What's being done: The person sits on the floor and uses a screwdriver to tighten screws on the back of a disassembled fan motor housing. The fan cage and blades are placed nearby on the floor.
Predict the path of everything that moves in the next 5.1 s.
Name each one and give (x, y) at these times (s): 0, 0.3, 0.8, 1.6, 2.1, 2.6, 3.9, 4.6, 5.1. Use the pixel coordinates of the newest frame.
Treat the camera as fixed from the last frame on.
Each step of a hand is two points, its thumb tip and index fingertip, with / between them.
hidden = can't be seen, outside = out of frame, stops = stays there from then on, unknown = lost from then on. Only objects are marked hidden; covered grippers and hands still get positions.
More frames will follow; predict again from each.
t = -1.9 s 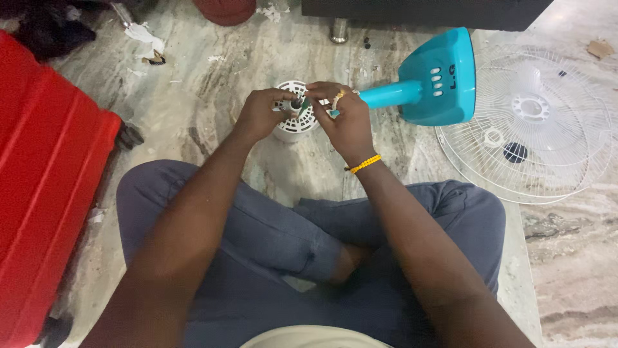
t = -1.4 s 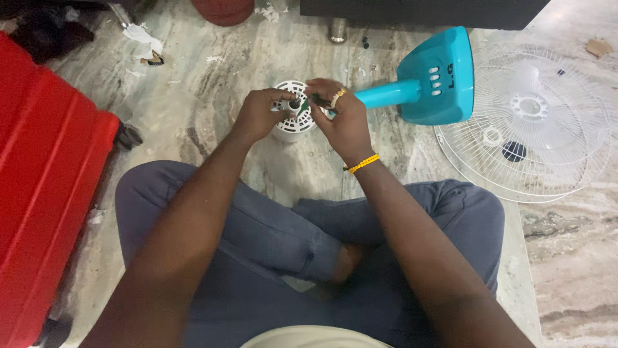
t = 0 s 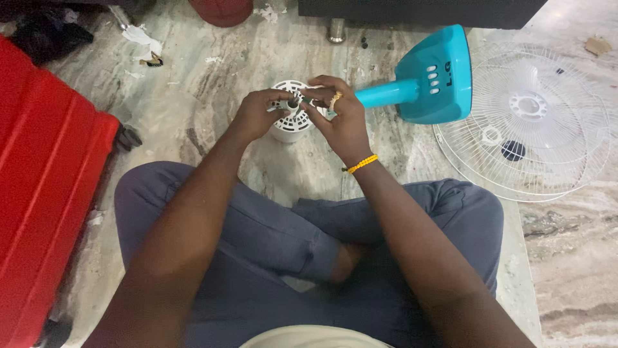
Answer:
small green screwdriver: (303, 102) (304, 103) (302, 105) (355, 94) (354, 131) (352, 140) (359, 142) stops
right hand: (306, 106)/(305, 94) (307, 106)/(306, 89) (306, 107)/(305, 90) (370, 94)/(373, 91) (362, 132)/(362, 130) (363, 146)/(365, 141) (297, 119)/(298, 116) (297, 122)/(296, 114) (295, 120)/(301, 116)

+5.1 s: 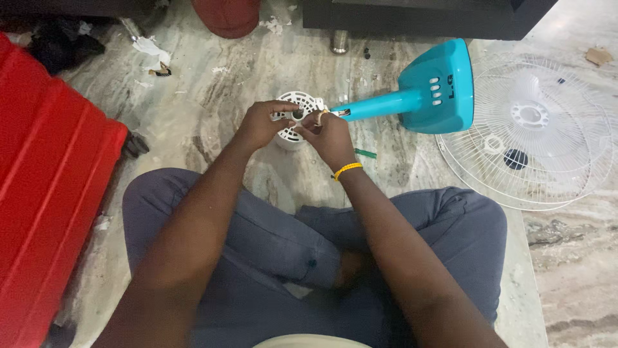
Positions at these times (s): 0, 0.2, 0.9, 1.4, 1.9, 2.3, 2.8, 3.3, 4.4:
small green screwdriver: (361, 152) (361, 152) (354, 149) (355, 107) (311, 122) (312, 122) (311, 122) (311, 123) (307, 130)
right hand: (297, 131)/(304, 126) (299, 131)/(299, 124) (364, 160)/(365, 147) (366, 107)/(367, 99) (317, 123)/(315, 108) (318, 121)/(320, 107) (316, 120)/(322, 108) (309, 120)/(316, 107) (303, 136)/(308, 133)

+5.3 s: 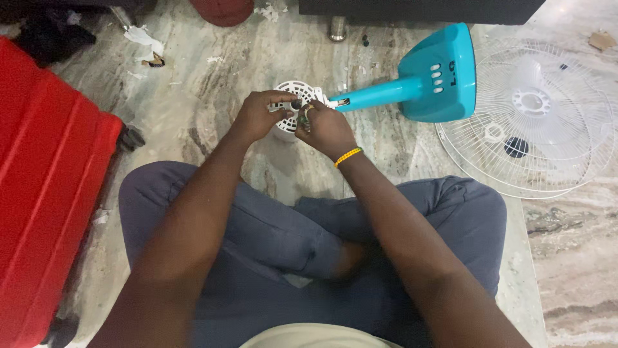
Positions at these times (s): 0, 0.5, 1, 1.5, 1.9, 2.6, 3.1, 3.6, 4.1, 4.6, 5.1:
small green screwdriver: (303, 119) (357, 119) (343, 135) (336, 138) (338, 137) (334, 142) (339, 141) (358, 122) (365, 123) (379, 104) (358, 92)
left hand: (290, 117)/(296, 98) (290, 116)/(293, 99) (289, 116)/(293, 98) (288, 113)/(292, 96) (288, 112)/(292, 95) (288, 113)/(292, 95) (288, 113)/(291, 96) (291, 119)/(297, 90) (300, 130)/(307, 109) (304, 134)/(314, 110) (302, 148)/(306, 89)
right hand: (299, 128)/(304, 116) (350, 131)/(349, 124) (339, 145)/(343, 141) (336, 147)/(343, 142) (337, 146)/(341, 141) (331, 152)/(332, 145) (334, 151)/(337, 143) (348, 110)/(349, 112) (363, 107)/(364, 106) (368, 105)/(372, 106) (350, 99)/(358, 90)

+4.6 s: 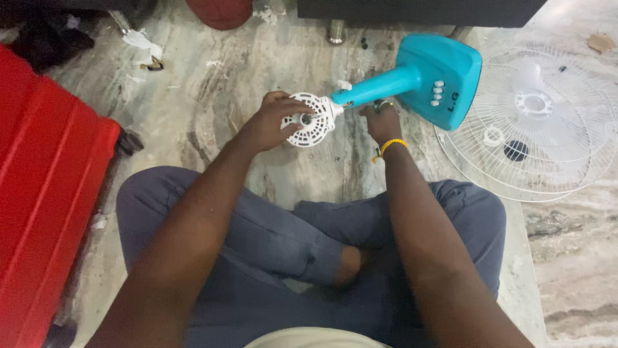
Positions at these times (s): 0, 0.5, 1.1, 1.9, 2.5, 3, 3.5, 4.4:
small green screwdriver: (379, 106) (357, 94) (311, 113) (309, 114) stops
left hand: (304, 137)/(313, 113) (301, 151)/(305, 92) (297, 155)/(296, 86) stops
right hand: (367, 107)/(372, 108) (350, 101)/(358, 93) (307, 122)/(308, 105) (308, 120)/(312, 105) (306, 124)/(302, 108) (309, 119)/(299, 108) (311, 115)/(307, 106) (322, 114)/(319, 110)

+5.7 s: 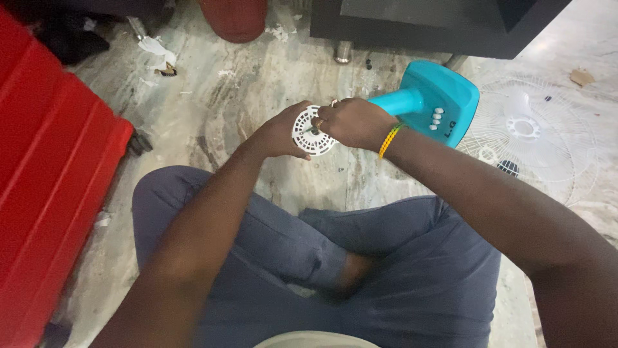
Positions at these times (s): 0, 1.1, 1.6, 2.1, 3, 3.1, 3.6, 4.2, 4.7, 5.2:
right hand: (330, 129)/(322, 124) (329, 132)/(325, 131) (325, 139)/(333, 137) (327, 137)/(324, 133) (315, 139)/(324, 140) (309, 138)/(324, 139) (323, 138)/(326, 137) (323, 135)/(328, 134) (320, 137)/(330, 137) (318, 141)/(328, 145)

